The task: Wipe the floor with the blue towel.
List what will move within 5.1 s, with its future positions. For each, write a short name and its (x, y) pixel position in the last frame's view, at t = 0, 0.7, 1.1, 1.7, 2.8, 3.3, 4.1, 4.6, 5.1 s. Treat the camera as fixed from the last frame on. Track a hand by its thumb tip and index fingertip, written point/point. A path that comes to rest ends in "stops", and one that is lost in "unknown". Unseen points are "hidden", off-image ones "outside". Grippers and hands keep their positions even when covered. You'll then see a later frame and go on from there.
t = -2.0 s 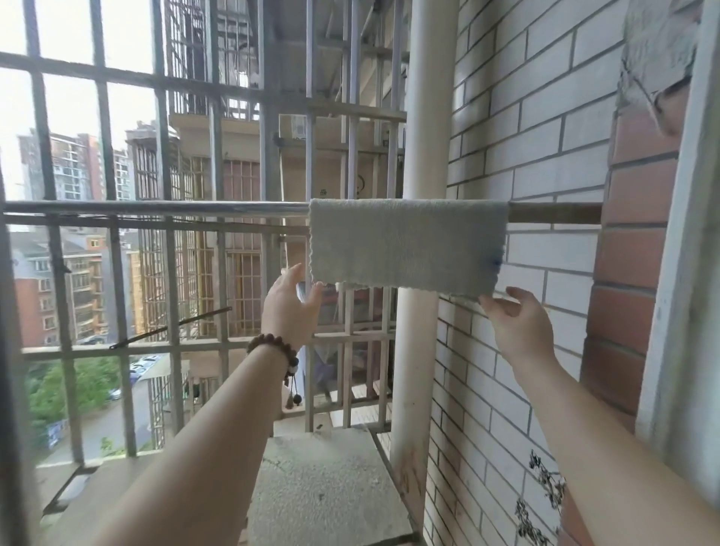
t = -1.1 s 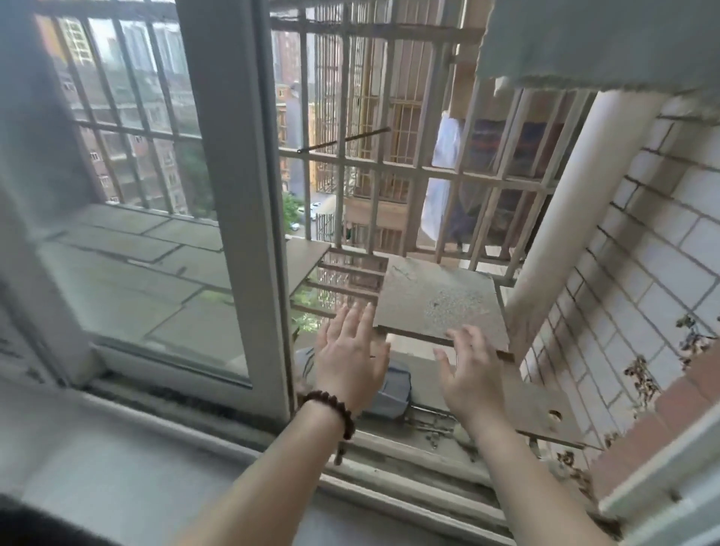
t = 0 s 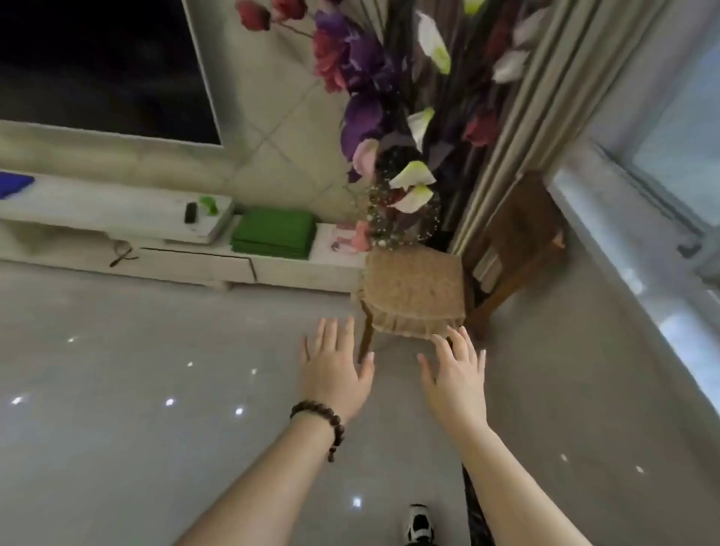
dark blue towel: (11, 184) (11, 184) (11, 184) (11, 184) (11, 184) outside outside outside outside
left hand: (368, 346)/(347, 309) (49, 357)/(0, 350) (14, 279)/outside outside outside outside outside outside outside
right hand: (421, 354)/(428, 338) (145, 320)/(148, 306) (110, 252)/(110, 245) outside outside outside outside outside outside

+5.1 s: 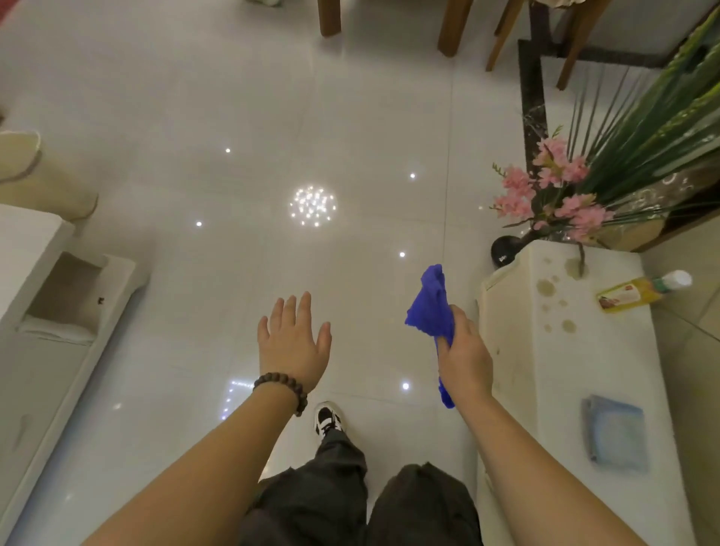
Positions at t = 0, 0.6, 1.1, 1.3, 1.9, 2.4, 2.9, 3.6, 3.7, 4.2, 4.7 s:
dark blue towel: (433, 315) (411, 239) (403, 226) (398, 237) (437, 234) (435, 221) (432, 221) (393, 209) (361, 215) (304, 216) (269, 214)
left hand: (323, 320)/(302, 291) (332, 229)/(317, 214) (361, 230)/(351, 222) (360, 235)/(349, 225) (367, 236)/(353, 225) (366, 236)/(352, 226) (367, 237)/(353, 226) (308, 244)/(287, 244) stops
right hand: (441, 331)/(443, 313) (410, 236)/(419, 225) (396, 234)/(404, 217) (394, 235)/(402, 223) (420, 224)/(431, 217) (420, 215)/(426, 207) (414, 215)/(425, 207) (377, 204)/(387, 198) (345, 211)/(353, 202) (293, 220)/(293, 209) (263, 222)/(258, 213)

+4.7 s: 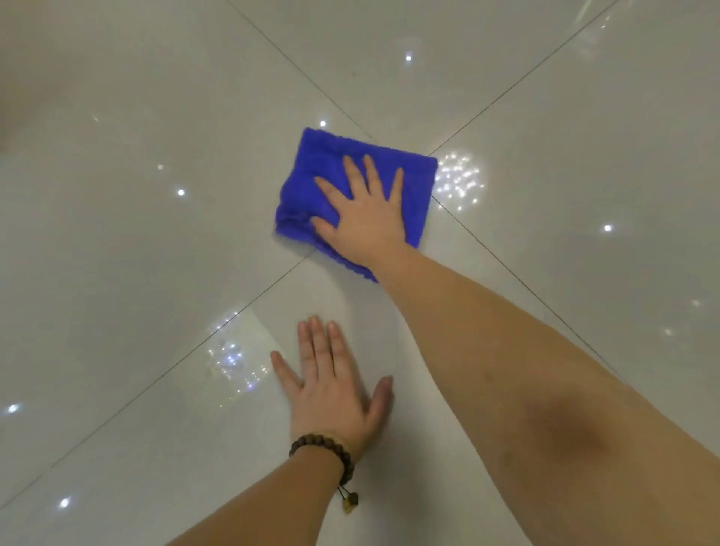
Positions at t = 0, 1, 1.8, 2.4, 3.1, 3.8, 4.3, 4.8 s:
dark blue towel: (356, 202) (458, 393) outside outside outside outside outside outside
left hand: (380, 374)/(326, 330) (431, 515)/(367, 453) outside/(389, 529) outside outside outside outside outside
right hand: (317, 217)/(327, 178) (418, 419)/(423, 364) outside outside outside outside outside outside

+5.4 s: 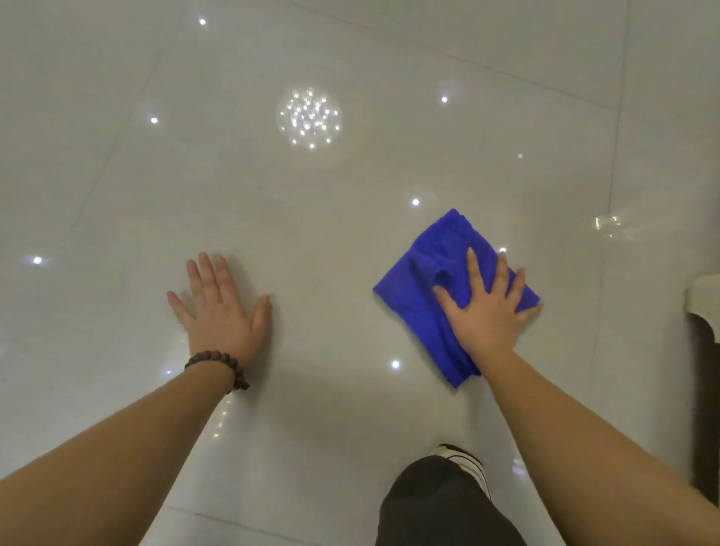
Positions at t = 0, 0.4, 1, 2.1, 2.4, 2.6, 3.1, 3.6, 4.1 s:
dark blue towel: (454, 294) (365, 235) (119, 232) (87, 253) (9, 292) (115, 225) (240, 241) (438, 268) (475, 281)
left hand: (261, 294)/(214, 262) (108, 307)/(31, 304) (106, 310)/(43, 309) (105, 324)/(17, 320) (115, 369)/outside (112, 369)/outside (107, 370)/outside (277, 378)/(197, 332) (323, 399)/(233, 331)
right hand: (436, 282)/(475, 247) (343, 228)/(367, 201) (91, 286)/(75, 258) (68, 297)/(50, 261) outside (83, 256)/(80, 218) (205, 268)/(212, 226) (391, 264)/(418, 238) (416, 273)/(444, 259)

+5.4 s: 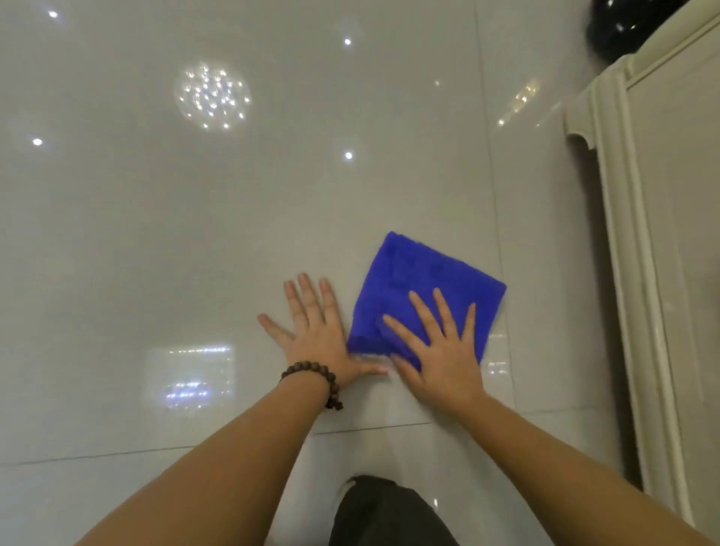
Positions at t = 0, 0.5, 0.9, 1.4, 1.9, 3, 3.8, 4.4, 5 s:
dark blue towel: (426, 302) (475, 154) (472, 290) (485, 227) (440, 407) (448, 452) (355, 364) (169, 491) (182, 396)
left hand: (395, 354)/(317, 277) (397, 358)/(322, 272) (402, 363)/(325, 274) (345, 401)/(280, 346) (349, 473)/(268, 383) (355, 477)/(279, 386) (203, 543)/(61, 535) outside outside
right hand: (390, 352)/(389, 311) (436, 182)/(447, 152) (439, 335)/(436, 300) (455, 260)/(464, 225) (390, 434)/(403, 354) (406, 456)/(417, 401) (299, 371)/(319, 326) outside/(111, 501) (124, 425)/(138, 364)

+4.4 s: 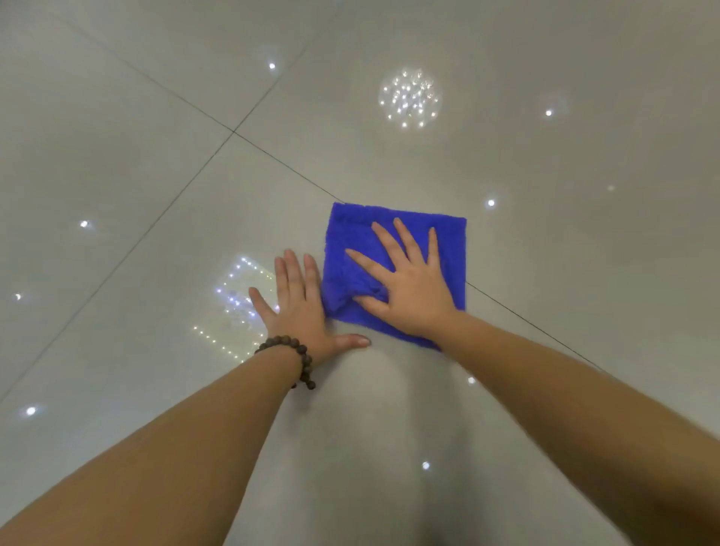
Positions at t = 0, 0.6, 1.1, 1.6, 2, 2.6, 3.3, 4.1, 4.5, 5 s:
dark blue towel: (395, 272) (442, 213) (320, 194) (218, 143) (260, 139) (220, 265) (139, 312) (305, 265) (391, 317) (428, 529)
left hand: (373, 336)/(303, 254) (241, 279)/(138, 234) (241, 281)/(131, 242) (233, 279)/(125, 242) (232, 276)/(124, 240) (159, 335)/(54, 279) (131, 421)/(33, 339) (127, 425)/(26, 338) (178, 443)/(105, 354) outside/(312, 432)
right hand: (356, 298)/(349, 253) (393, 206)/(422, 173) (269, 201)/(286, 161) (172, 156)/(182, 116) (214, 147)/(235, 108) (175, 295)/(185, 246) (101, 344)/(101, 293) (264, 283)/(286, 243) (354, 330)/(371, 290) (373, 533)/(408, 484)

